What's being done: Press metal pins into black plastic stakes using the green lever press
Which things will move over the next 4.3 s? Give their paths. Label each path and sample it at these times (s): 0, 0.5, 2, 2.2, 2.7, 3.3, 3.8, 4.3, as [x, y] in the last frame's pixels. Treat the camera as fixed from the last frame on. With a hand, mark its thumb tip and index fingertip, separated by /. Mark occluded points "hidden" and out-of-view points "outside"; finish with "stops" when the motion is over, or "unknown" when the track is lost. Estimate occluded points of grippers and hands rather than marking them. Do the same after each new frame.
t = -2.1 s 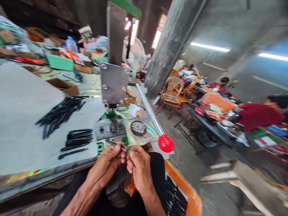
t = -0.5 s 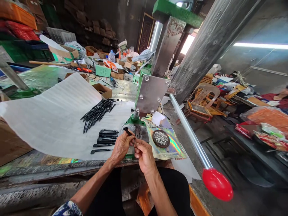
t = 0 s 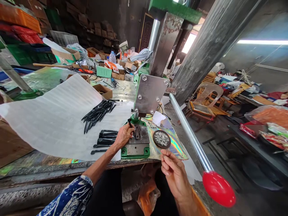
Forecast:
metal press lever with red knob: [195, 144] [195, 144] [168, 132] [170, 132] [168, 128] [169, 128] [173, 138] [172, 139]
black plastic stake: [131, 126] [132, 126] [139, 126] [140, 127] [139, 125] [139, 126] [139, 126] [110, 133]
left hand: [134, 129]/[134, 129] [135, 129]/[135, 130] [136, 132]/[140, 129] [137, 132]/[141, 129] [136, 130]/[138, 130] [137, 131]/[138, 130] [136, 134]/[138, 130] [116, 136]/[111, 128]
right hand: [164, 156]/[163, 152] [176, 160]/[175, 153] [157, 145]/[160, 146] [159, 144]/[162, 145] [159, 143]/[160, 144] [160, 146]/[162, 144] [162, 152]/[166, 148] [161, 153]/[166, 147]

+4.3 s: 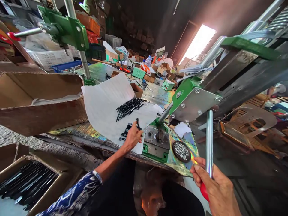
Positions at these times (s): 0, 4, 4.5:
metal press lever with red knob: [209, 153] [238, 163] [238, 163]
black plastic stake: hidden [122, 127] [138, 136]
left hand: [143, 131]/[140, 123] [135, 132]/[128, 132] [148, 144]/[143, 141]
right hand: [193, 162]/[195, 159] [185, 151]/[184, 155] [188, 153]/[189, 156]

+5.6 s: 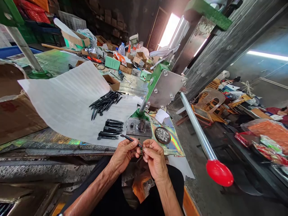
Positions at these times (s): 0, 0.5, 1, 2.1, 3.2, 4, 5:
metal press lever with red knob: [201, 135] [201, 135] [201, 135] [201, 135] [199, 134] [176, 128] [183, 131]
black plastic stake: [131, 140] [130, 142] [132, 143] [136, 121] [141, 120] [144, 119] [144, 120]
left hand: [140, 142]/[137, 143] [140, 143]/[136, 145] [141, 146]/[140, 144] [142, 124]/[140, 125] [141, 123]/[142, 124] stops
right hand: [144, 148]/[144, 144] [143, 149]/[143, 146] [145, 150]/[145, 146] [152, 136]/[153, 133] [205, 142]/[200, 128] [165, 135]/[167, 136] [175, 139]/[176, 138]

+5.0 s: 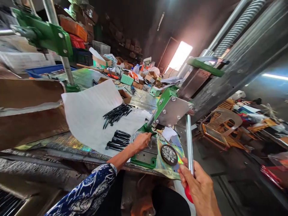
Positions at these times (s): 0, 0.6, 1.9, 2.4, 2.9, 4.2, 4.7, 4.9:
metal press lever with red knob: [190, 153] hidden hidden [208, 160] stops
black plastic stake: hidden hidden hidden hidden [106, 125] [117, 135] [134, 146] [143, 149]
left hand: [148, 140]/[149, 138] [147, 140]/[149, 137] [109, 130]/[109, 132] [106, 125]/[107, 125] [105, 131]/[103, 131] [126, 141]/[121, 139] [143, 151]/[139, 149] [151, 154]/[146, 154]

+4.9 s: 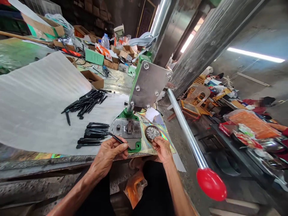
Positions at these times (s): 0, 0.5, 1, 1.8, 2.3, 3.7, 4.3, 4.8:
metal press lever with red knob: [190, 137] [190, 137] [190, 137] [190, 137] [190, 137] [189, 139] [171, 135] [164, 130]
black plastic stake: [119, 140] [125, 149] [125, 152] [119, 135] [123, 121] [128, 121] [131, 120] [133, 120]
left hand: [130, 144]/[125, 144] [133, 150]/[131, 150] [135, 153]/[132, 152] [128, 136]/[127, 136] [127, 124]/[126, 124] [128, 124]/[129, 124] [129, 125]/[131, 122] [130, 125]/[131, 122]
right hand: [154, 139]/[156, 141] [142, 153]/[142, 156] [143, 152]/[142, 158] [130, 143]/[129, 143] [137, 140]/[137, 136] [201, 154]/[189, 141] [165, 150]/[163, 148] [152, 141]/[154, 142]

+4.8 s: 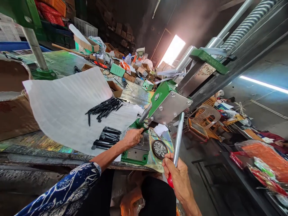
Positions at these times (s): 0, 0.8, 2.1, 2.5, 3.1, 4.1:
metal press lever with red knob: [178, 147] hidden hidden hidden [199, 155] [194, 136]
black plastic stake: [144, 131] hidden hidden hidden [95, 127] hidden

